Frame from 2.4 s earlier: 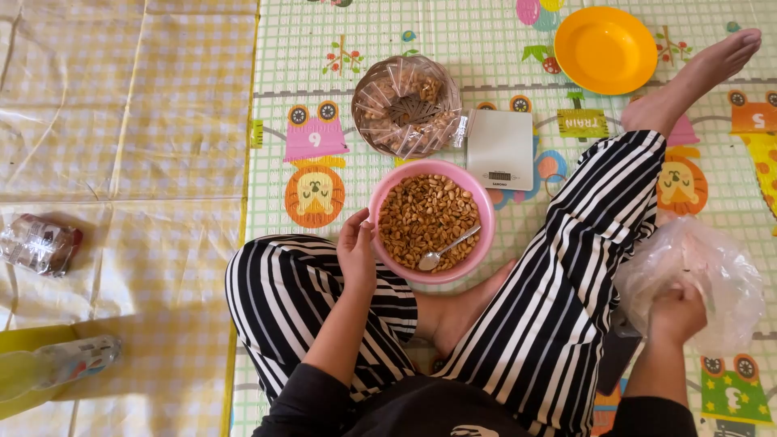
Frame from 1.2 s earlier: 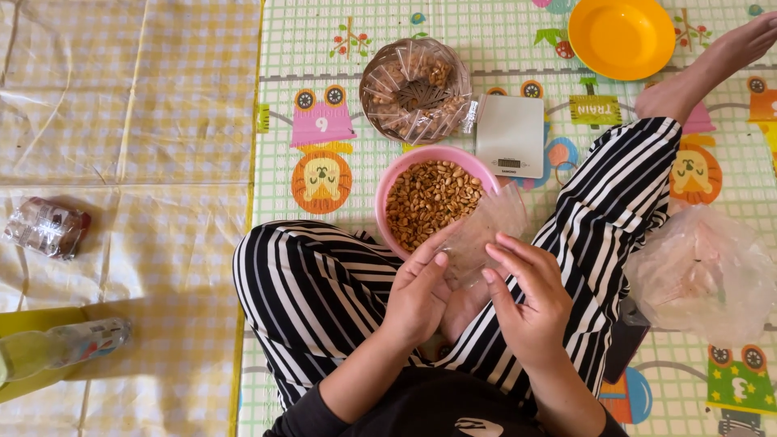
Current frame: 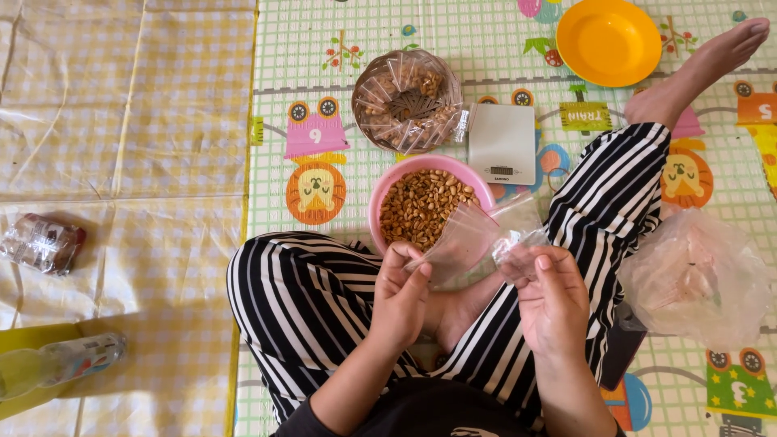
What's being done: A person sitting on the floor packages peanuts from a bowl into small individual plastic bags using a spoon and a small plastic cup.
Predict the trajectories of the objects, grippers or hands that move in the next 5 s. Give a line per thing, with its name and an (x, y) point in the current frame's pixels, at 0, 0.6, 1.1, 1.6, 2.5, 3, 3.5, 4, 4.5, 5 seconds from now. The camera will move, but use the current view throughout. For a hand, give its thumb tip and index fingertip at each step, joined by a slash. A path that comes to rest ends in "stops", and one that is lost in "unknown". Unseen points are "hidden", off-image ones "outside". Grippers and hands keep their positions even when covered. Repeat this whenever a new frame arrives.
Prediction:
small clear zip bag: (515, 228) (457, 241) (457, 241) (419, 239) (441, 221) (432, 222) (439, 226) (435, 246) (440, 244) (443, 234)
bunch of small clear zip bags: (464, 246) (486, 274) (513, 271) hidden hidden hidden hidden hidden hidden hidden
left hand: (429, 270)/(419, 260) (452, 276)/(456, 272) (460, 279)/(461, 266) (419, 253)/(396, 224) (425, 246)/(410, 231) (443, 258)/(432, 242) (433, 252)/(435, 243) (445, 259)/(430, 225) (446, 262)/(422, 224) (417, 237)/(409, 222)
right hand: (545, 262)/(536, 252) (510, 282)/(503, 256) (550, 281)/(547, 270) (698, 308)/(680, 311) (471, 232)/(473, 222) (432, 253)/(432, 246) (435, 256)/(435, 248) (443, 252)/(447, 245) (460, 252)/(459, 244) (461, 244)/(464, 233)

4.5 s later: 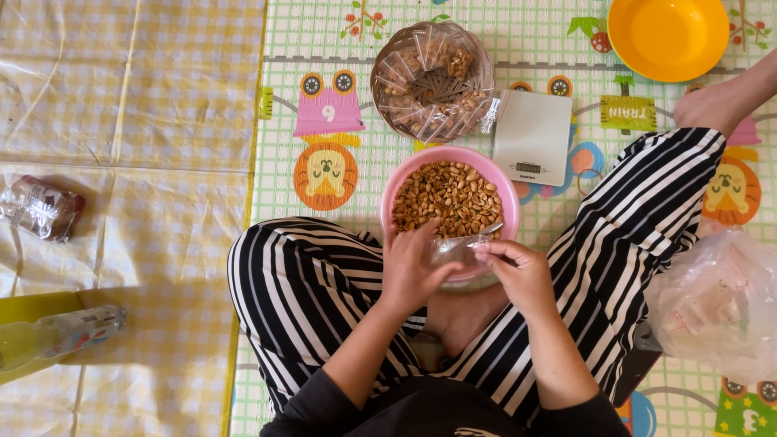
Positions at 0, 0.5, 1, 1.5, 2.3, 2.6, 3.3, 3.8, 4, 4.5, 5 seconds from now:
metal spoon: (483, 232) (483, 232) (483, 232) (483, 232) (483, 232) (483, 232) (464, 241) (459, 242) (457, 242) (454, 248) (449, 212)
small clear zip bag: (459, 252) (463, 240) (460, 259) (455, 248) (463, 250) (459, 263) (393, 210) (359, 189) stops
left hand: (463, 267)/(439, 224) (433, 237)/(425, 219) (464, 270)/(461, 239) (433, 241)/(429, 223) (470, 259)/(463, 232) (462, 266)/(460, 244) (402, 214)/(390, 191) (359, 184)/(351, 168) (356, 183)/(349, 169) stops
right hand: (479, 256)/(478, 247) (481, 247)/(484, 235) (459, 262)/(459, 254) (480, 251)/(484, 240) (475, 254)/(480, 241) (456, 265)/(460, 253) (497, 235)/(495, 216) (490, 239)/(493, 225) (488, 242)/(493, 230) (460, 250)/(460, 243) (482, 211)/(469, 210)

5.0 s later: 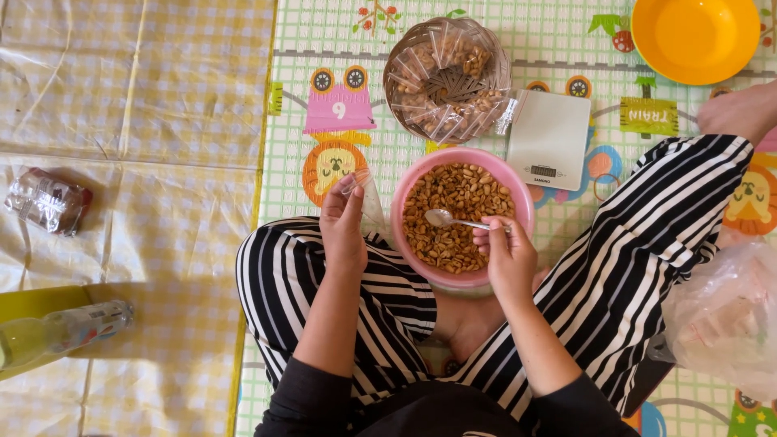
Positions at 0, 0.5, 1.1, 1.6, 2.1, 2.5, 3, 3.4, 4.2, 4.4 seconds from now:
metal spoon: (461, 222) (428, 215) (456, 243) (484, 263) (489, 221) (502, 248) (507, 217) (476, 218) (506, 217) (493, 225)
right hand: (495, 221)/(481, 219) (438, 230)/(433, 224) (479, 240)/(472, 250) (506, 248)/(499, 249) (518, 217)/(508, 215) (526, 224)/(517, 231) (543, 211)/(531, 213) (503, 214)/(495, 210) (536, 211)/(526, 213) (523, 217)/(510, 219)

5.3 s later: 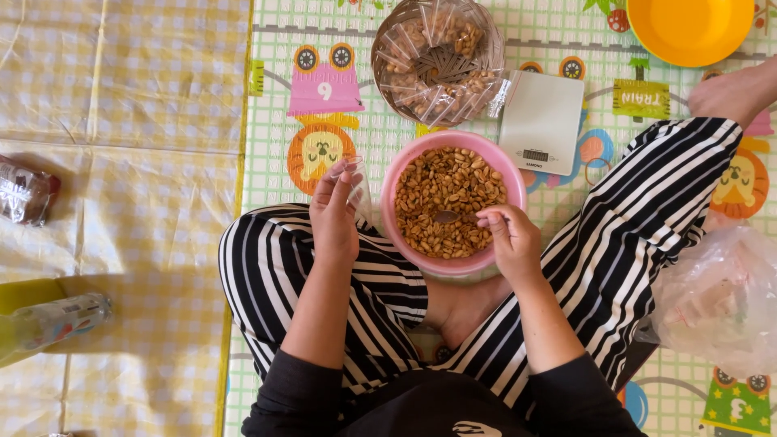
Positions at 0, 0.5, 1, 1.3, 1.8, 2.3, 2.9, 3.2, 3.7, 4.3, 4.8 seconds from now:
metal spoon: (465, 217) (482, 222) (465, 218) (464, 221) (465, 232) (466, 223) (481, 223) (497, 222) (465, 226) (464, 234) (509, 211)
small clear zip bag: (352, 182) (353, 181) (353, 180) (353, 179) (353, 179) (353, 178) (353, 178) (354, 178) (354, 178) (354, 178) (408, 203)
left hand: (345, 173)/(346, 163) (338, 172)/(340, 161) (341, 172)/(342, 163) (341, 172)/(343, 163) (341, 171)/(344, 163) (341, 172)/(344, 163) (343, 170)/(346, 164) (342, 170)/(345, 163) (344, 169)/(347, 162) (344, 170)/(347, 163) (423, 210)/(418, 185)
right hand: (491, 209)/(478, 213) (508, 201)/(500, 210) (492, 206)/(483, 212) (488, 209)/(478, 214) (487, 211)/(484, 221) (488, 207)/(482, 216) (519, 199)/(505, 210) (533, 199)/(520, 210) (486, 207)/(479, 216) (488, 216)/(480, 224) (556, 198)/(537, 205)

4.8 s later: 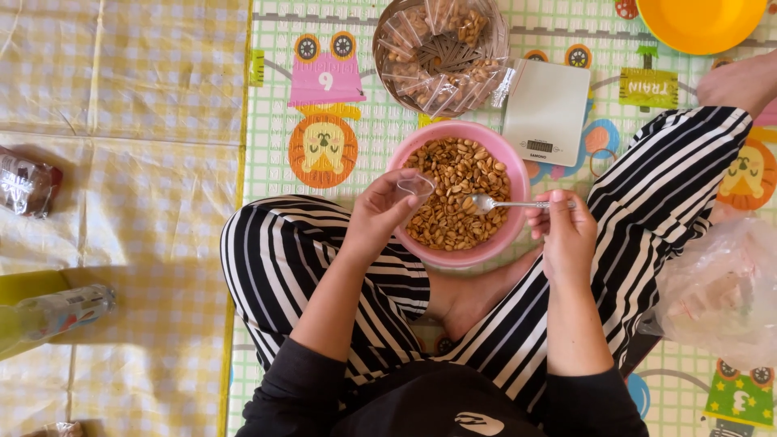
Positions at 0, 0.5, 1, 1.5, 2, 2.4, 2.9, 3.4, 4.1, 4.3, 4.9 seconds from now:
metal spoon: (512, 204) (471, 209) (513, 184) (524, 182) (501, 190) (493, 192) (481, 197) (500, 207) (486, 198) (498, 204) (493, 206)
small clear zip bag: (410, 194) (428, 211) (403, 194) (376, 189) (375, 190) (370, 189) (367, 186) stops
left hand: (425, 201)/(421, 176) (448, 222)/(440, 188) (414, 197)/(409, 175) (368, 182)/(367, 162) (361, 185)/(363, 167) (353, 185)/(362, 164) (346, 182)/(363, 168) (349, 186)/(372, 162) (364, 179)/(362, 159) stops
right hand: (560, 190)/(541, 198) (499, 201)/(485, 203) (576, 212)/(550, 196) (554, 207)/(545, 193) (500, 197)/(499, 180) (508, 202)/(502, 191) (507, 203)/(496, 197) (533, 198)/(522, 199) (521, 197)/(507, 196) (536, 195)/(518, 199) (523, 194)/(517, 200)

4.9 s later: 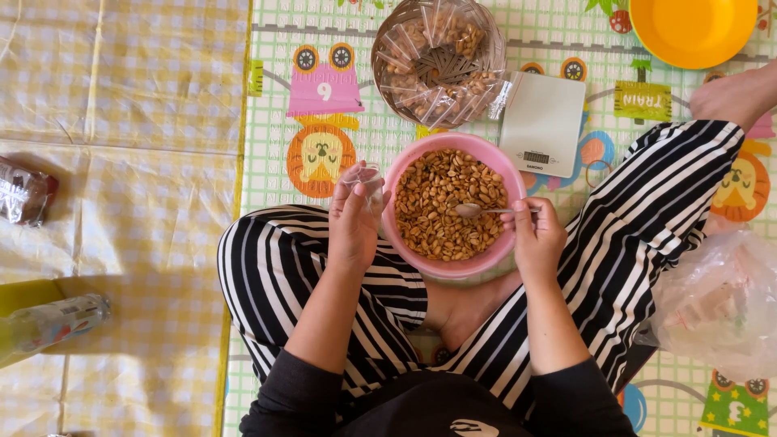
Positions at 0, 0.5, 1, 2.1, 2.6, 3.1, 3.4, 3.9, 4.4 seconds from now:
metal spoon: (492, 210) (480, 207) (489, 208) (503, 202) (484, 205) (484, 214) (475, 214) (486, 200) (487, 202)
right hand: (520, 198)/(515, 204) (493, 206)/(493, 210) (521, 204)/(512, 204) (536, 203)/(524, 204) (507, 206)/(499, 207) (507, 207)/(504, 213) (485, 209)/(486, 212) (511, 201)/(503, 201) (513, 202)/(502, 204)

